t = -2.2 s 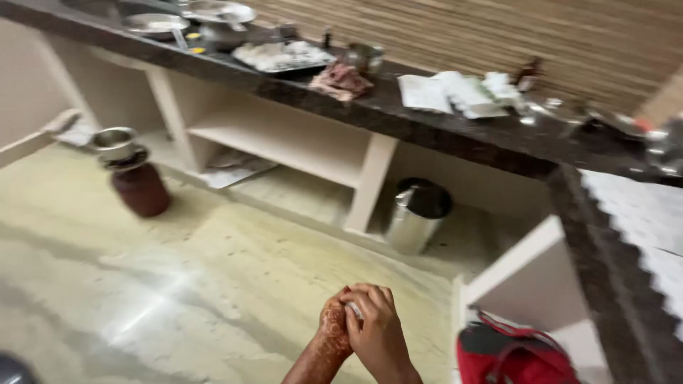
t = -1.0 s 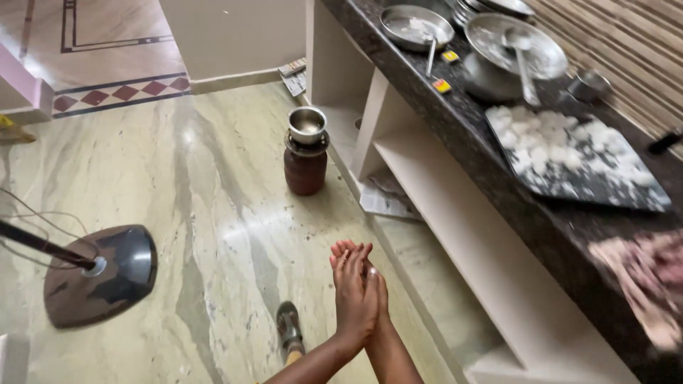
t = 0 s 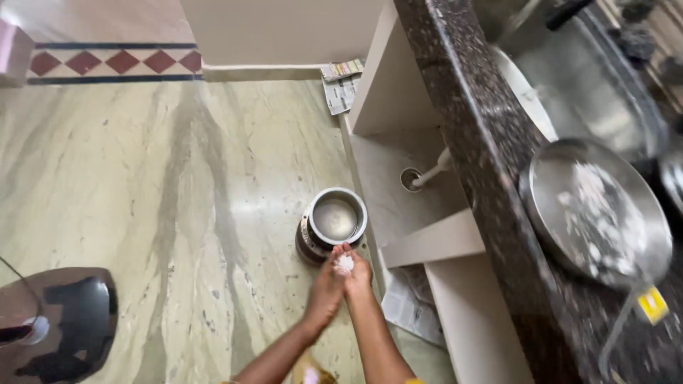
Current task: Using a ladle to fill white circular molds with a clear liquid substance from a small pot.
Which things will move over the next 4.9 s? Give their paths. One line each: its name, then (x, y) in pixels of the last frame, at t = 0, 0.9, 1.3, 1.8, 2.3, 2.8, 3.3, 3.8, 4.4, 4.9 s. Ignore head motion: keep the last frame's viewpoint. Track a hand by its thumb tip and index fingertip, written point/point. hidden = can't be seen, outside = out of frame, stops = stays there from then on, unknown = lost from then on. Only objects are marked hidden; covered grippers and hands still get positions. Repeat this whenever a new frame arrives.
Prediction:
left hand: (344, 269)/(335, 251) (298, 227)/(305, 229) (336, 190)/(334, 189) (333, 168)/(350, 178) (328, 168)/(342, 177) (347, 199)/(359, 207) outside outside outside outside
right hand: (353, 248)/(345, 244) (397, 243)/(385, 235) (371, 192)/(372, 190) (356, 186)/(354, 175) (352, 176)/(352, 165) (331, 229)/(333, 210) outside outside outside outside

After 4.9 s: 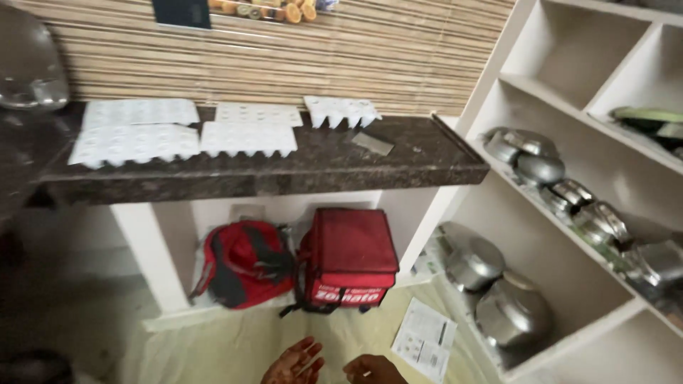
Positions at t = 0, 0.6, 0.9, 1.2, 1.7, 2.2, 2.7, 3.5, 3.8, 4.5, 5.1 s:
metal scraper with black handle: (374, 142) (374, 142) (374, 142) (368, 141) (434, 145) (406, 146) (370, 132) (421, 146) (379, 149) (317, 149) (321, 148)
left hand: (299, 352)/(309, 340) (323, 228)/(325, 228) (333, 160)/(336, 160) (346, 149)/(347, 151) (364, 145)/(356, 138) (362, 135)/(351, 130) (332, 134)/(319, 130) (333, 135)/(322, 131) (328, 134)/(318, 128) (285, 143)/(267, 138) (231, 150)/(212, 154)
right hand: (349, 373)/(347, 368) (371, 222)/(374, 226) (378, 153)/(382, 147) (373, 148)/(381, 135) (442, 142)/(447, 137) (410, 144)/(416, 141) (376, 133)/(379, 126) (424, 146)/(432, 145) (384, 148)/(390, 149) (321, 151)/(324, 145) (288, 140)/(284, 136)

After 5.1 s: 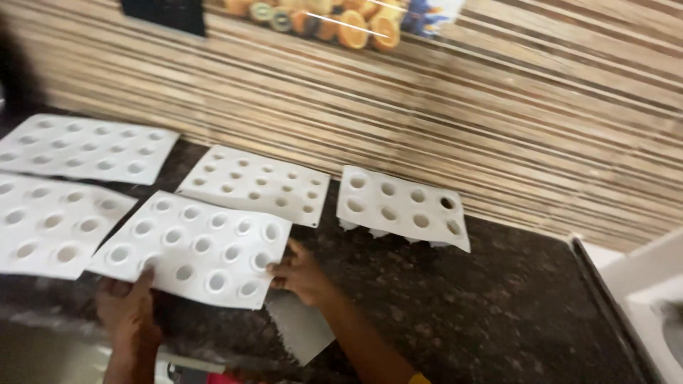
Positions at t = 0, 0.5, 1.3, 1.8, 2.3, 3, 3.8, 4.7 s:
metal scraper with black handle: (302, 325) (302, 325) (302, 325) (302, 325) (302, 325) (260, 299) (227, 191) (236, 185)
white silicone mold with fifteen round cavities: (196, 247) (299, 264) (472, 313) (421, 294) (440, 278) stops
left hand: (148, 269)/(121, 265) (251, 271)/(233, 239) (435, 317)/(426, 320) (379, 315)/(373, 313) (261, 326)/(255, 314) (171, 331)/(151, 305) (131, 328)/(121, 303) (132, 325)/(125, 295)
right hand: (268, 265)/(277, 240) (388, 285)/(388, 253) (572, 341)/(569, 326) (508, 309)/(505, 298) (414, 314)/(406, 296) (285, 331)/(290, 267) (247, 203)/(249, 200) (170, 291)/(174, 284)

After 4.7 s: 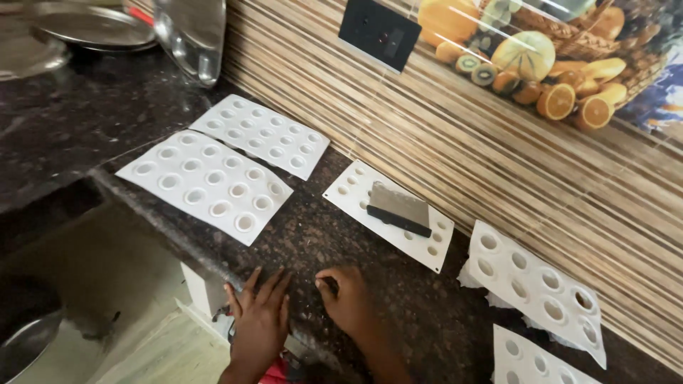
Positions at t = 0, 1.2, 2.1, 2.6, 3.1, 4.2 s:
metal scraper with black handle: (399, 208) (389, 191) hidden hidden hidden hidden
left hand: (284, 301)/(286, 273) outside outside unknown
right hand: (317, 282)/(320, 277) (398, 209)/(400, 198) (115, 198)/(119, 184) outside unknown

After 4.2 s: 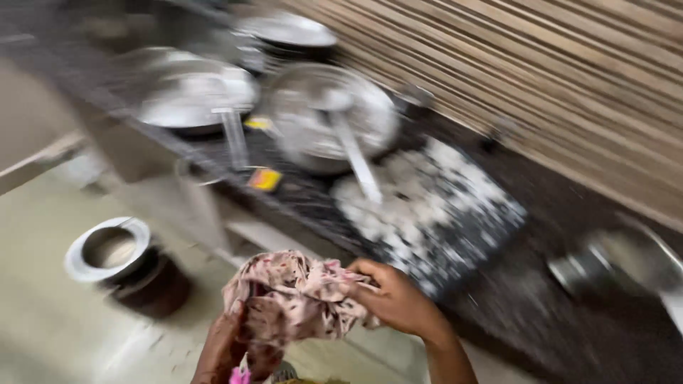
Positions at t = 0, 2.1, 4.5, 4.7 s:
pink patterned cloth: (299, 299) hidden (149, 317) (137, 264)
steel pot holding white wax pieces: (619, 267) (619, 267) (206, 263) (160, 200)
right hand: (348, 287)/(345, 286) (608, 220)/(621, 209) unknown

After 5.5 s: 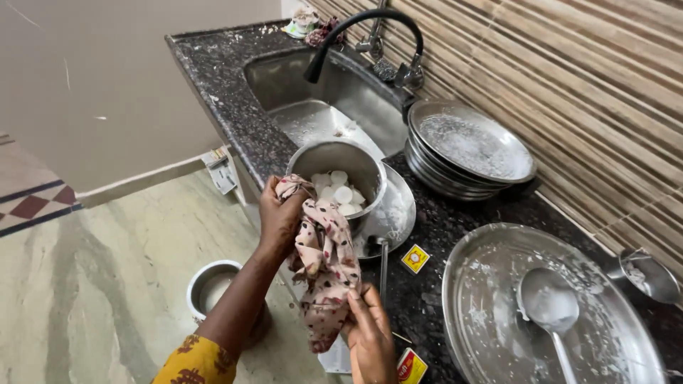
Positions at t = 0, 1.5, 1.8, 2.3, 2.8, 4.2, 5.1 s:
pink patterned cloth: (323, 259) outside outside outside (157, 366) (206, 323) (198, 324)
steel pot holding white wax pieces: (336, 187) (350, 201) (350, 201) (350, 201) (350, 201) hidden hidden
left hand: (307, 188)/(297, 182) outside outside outside outside/(116, 376) (176, 305)/(178, 302) (188, 297)/(185, 298)
right hand: (352, 292)/(343, 287) outside outside (239, 344)/(233, 353) (230, 342)/(243, 308) (265, 293)/(260, 297) (244, 286)/(238, 292)

